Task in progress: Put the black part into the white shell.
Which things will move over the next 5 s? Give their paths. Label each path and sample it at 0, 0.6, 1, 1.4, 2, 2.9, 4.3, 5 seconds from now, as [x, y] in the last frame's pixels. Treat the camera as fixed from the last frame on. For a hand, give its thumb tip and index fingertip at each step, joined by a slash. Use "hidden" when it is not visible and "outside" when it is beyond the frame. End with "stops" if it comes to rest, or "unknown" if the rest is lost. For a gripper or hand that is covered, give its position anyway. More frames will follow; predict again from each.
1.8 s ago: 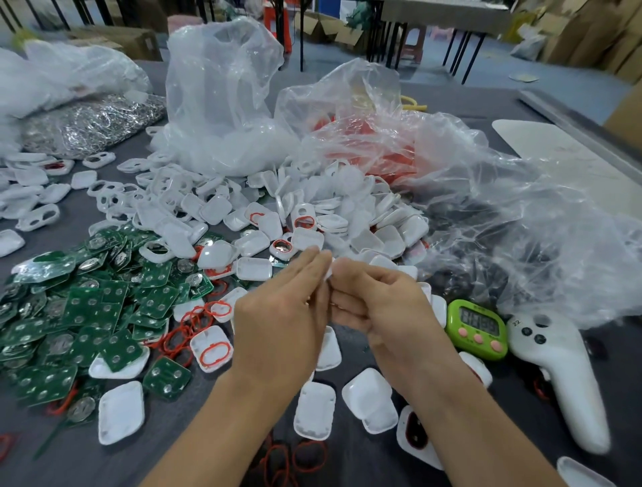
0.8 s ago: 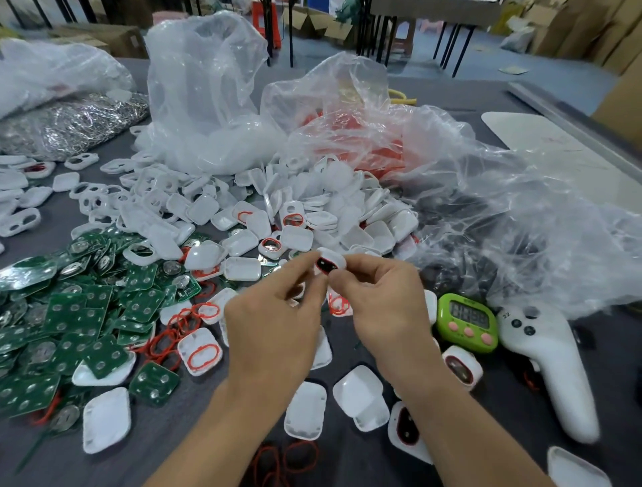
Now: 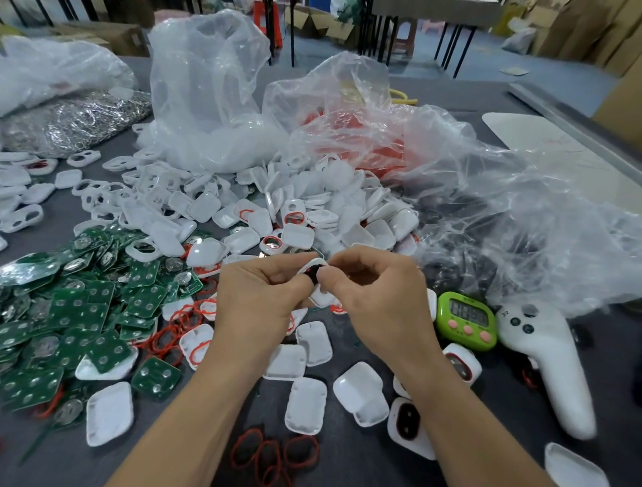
white shell with red-rimmed oval window: [314, 273] [318, 272] [317, 269] [272, 243] [271, 241] [296, 264] [290, 249] [232, 226]
black oval part: [315, 273] [322, 271] [315, 258] [268, 235] [266, 233] [293, 261] [287, 241] [225, 220]
left hand: [307, 281]/[323, 259] [317, 265]/[336, 254] [314, 268]/[335, 255] [257, 235]/[287, 226] [258, 236]/[285, 219] [306, 292]/[306, 243] [282, 247]/[310, 222] [224, 225]/[242, 199]
right hand: [318, 269]/[324, 272] [324, 271]/[320, 272] [322, 262]/[334, 251] [375, 306]/[368, 305] [348, 298]/[347, 292] [310, 262]/[313, 268] [359, 247]/[357, 251] [317, 243]/[317, 246]

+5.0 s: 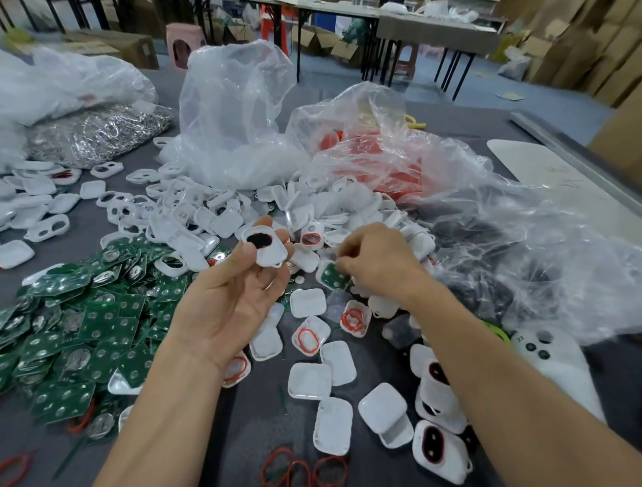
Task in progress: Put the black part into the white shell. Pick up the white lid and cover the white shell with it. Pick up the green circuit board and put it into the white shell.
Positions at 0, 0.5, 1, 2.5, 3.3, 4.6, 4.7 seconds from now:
white shell with red-rimmed oval window: [265, 246] [271, 251] [310, 270] [287, 261] [133, 256] [330, 279] [329, 279]
translucent white inner lid: hidden hidden [309, 269] [286, 258] [131, 254] hidden hidden
left hand: [258, 245]/[275, 221] [266, 251]/[282, 228] [320, 293]/[322, 245] [282, 259]/[300, 241] [118, 256]/[141, 229] [321, 269]/[343, 255] [322, 268]/[344, 254]
right hand: [337, 263]/[338, 265] [338, 248]/[342, 251] [318, 280]/[318, 281] [331, 272]/[318, 285] [214, 296]/[210, 296] [332, 256]/[330, 256] [332, 255]/[329, 256]

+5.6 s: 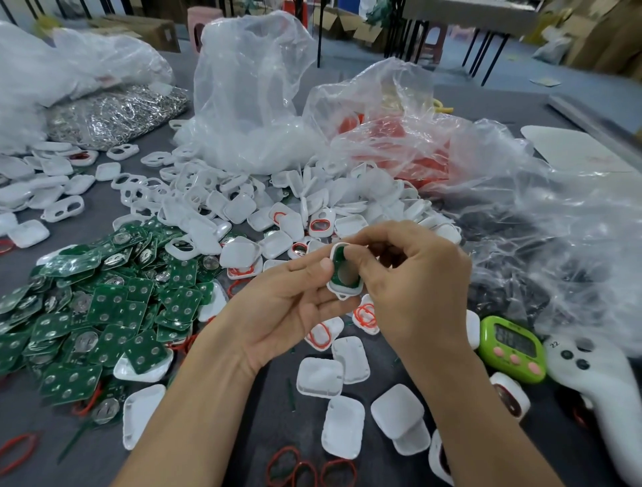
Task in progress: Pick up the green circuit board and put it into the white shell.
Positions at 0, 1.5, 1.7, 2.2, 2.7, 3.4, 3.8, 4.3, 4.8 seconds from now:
white shell with red-rimmed oval window: [345, 271] [345, 274] [345, 273] [341, 274] [342, 271] [343, 273] [345, 279] [335, 282] [337, 279]
green circuit board: [345, 269] [344, 267] [343, 267] [339, 266] [340, 265] [341, 268] [344, 274] [336, 281] [339, 273]
left hand: [336, 262]/[363, 246] [348, 280]/[358, 252] [347, 280]/[358, 254] [347, 280]/[355, 253] [349, 283]/[357, 253] [346, 284]/[359, 259] [345, 289]/[357, 261] [338, 274]/[354, 262] [337, 271]/[351, 259]
right hand: [347, 246]/[350, 241] [360, 259]/[351, 263] [359, 260]/[348, 262] [353, 255]/[345, 258] [352, 252]/[348, 258] [350, 255]/[350, 257] [353, 261]/[354, 263] [344, 264]/[344, 271] [338, 280]/[338, 267]

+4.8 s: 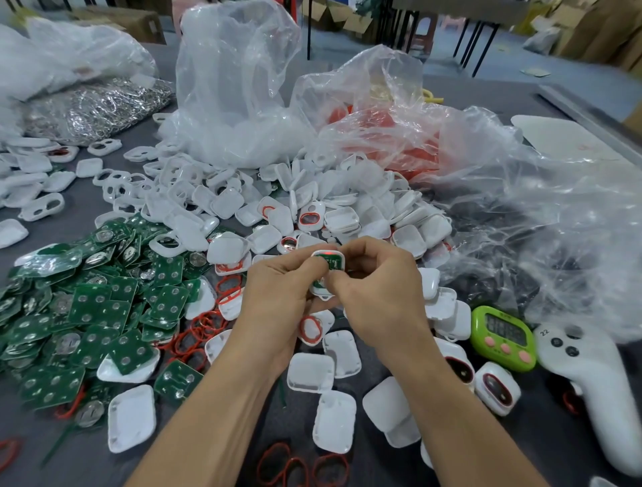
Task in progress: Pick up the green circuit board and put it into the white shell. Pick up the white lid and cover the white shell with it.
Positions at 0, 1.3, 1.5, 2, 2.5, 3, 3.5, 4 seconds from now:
green circuit board: [329, 266] [312, 259] [313, 261] hidden hidden hidden hidden hidden
left hand: [327, 264]/[341, 252] [314, 261]/[326, 247] [319, 261]/[331, 247] [317, 259]/[340, 243] [327, 258]/[345, 247] [326, 255]/[344, 245] [331, 277]/[339, 244] [332, 278]/[334, 247]
right hand: [328, 274]/[328, 260] [338, 258]/[330, 245] [337, 260]/[342, 241] [330, 256]/[332, 239] [333, 254]/[327, 255] [335, 259]/[323, 257] [337, 279]/[334, 270] [341, 270]/[333, 264]

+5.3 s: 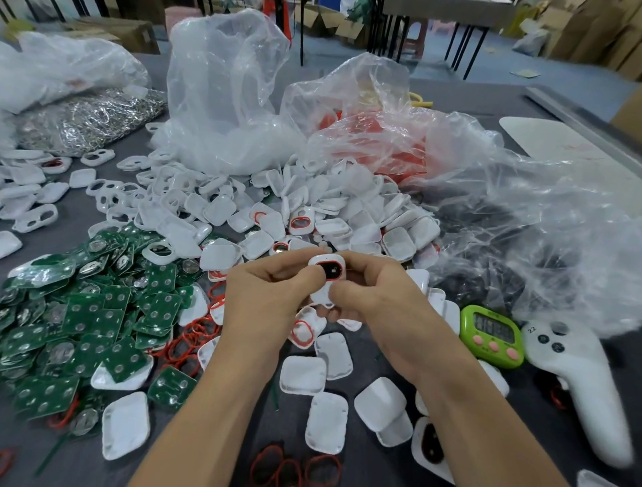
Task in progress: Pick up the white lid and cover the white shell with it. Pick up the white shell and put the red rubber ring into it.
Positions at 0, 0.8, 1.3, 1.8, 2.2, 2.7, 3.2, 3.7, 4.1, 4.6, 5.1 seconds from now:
white shell with red-rimmed oval window: [326, 277] [333, 279] [325, 280] [377, 354] stops
black oval part: [329, 269] [334, 272] [330, 272] [384, 336] stops
left hand: [327, 271]/[327, 252] [327, 270]/[332, 251] [332, 272]/[329, 254] [251, 248]/[266, 237] [214, 251]/[197, 219] [216, 255]/[216, 222] [266, 252]/[262, 221] [248, 258]/[250, 232] [249, 262]/[258, 241] [249, 269]/[257, 263] [258, 222]/[298, 224]
right hand: [330, 294]/[307, 268] [336, 312]/[313, 279] [330, 301]/[298, 269] [415, 310]/[411, 303] [317, 275]/[296, 270] [298, 253]/[277, 251] [308, 240]/[305, 242] [279, 241]/[259, 226] [248, 210]/[236, 207] [192, 206]/[197, 206] [305, 264]/[261, 247]

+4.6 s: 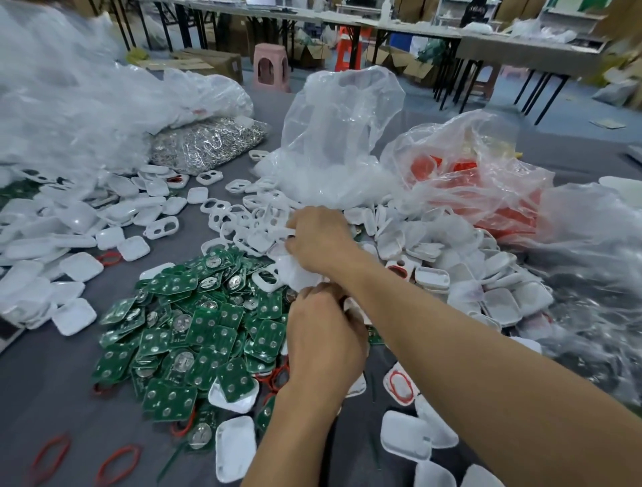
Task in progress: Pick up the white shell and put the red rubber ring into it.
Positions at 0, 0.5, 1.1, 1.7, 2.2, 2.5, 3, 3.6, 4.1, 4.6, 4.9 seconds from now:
white shell with oval and round holes: hidden [394, 294] [388, 310] [430, 326] [429, 335] [420, 328] [424, 348] [440, 364] [451, 355] [453, 359] [441, 362]
red rubber ring: hidden hidden [453, 356] [448, 339] [444, 324] [437, 326] [431, 338] [449, 355] [465, 343] [464, 340] hidden
left hand: [344, 307]/[353, 302] [380, 269]/[409, 273] [393, 312]/[399, 297] [429, 307]/[441, 305] [414, 304]/[461, 326] [405, 305]/[434, 344] [425, 319]/[444, 356] [441, 341]/[454, 373] [454, 362]/[419, 374] [455, 360]/[429, 377] [448, 356]/[416, 371]
right hand: [291, 235]/[293, 233] [414, 316]/[378, 293] [438, 359]/[431, 350] [437, 330]/[444, 309] [442, 331]/[446, 311] [436, 333]/[437, 321] [436, 342]/[434, 326] [435, 375]/[435, 336] [460, 366]/[450, 325] [461, 351]/[456, 330] [446, 352]/[445, 330]

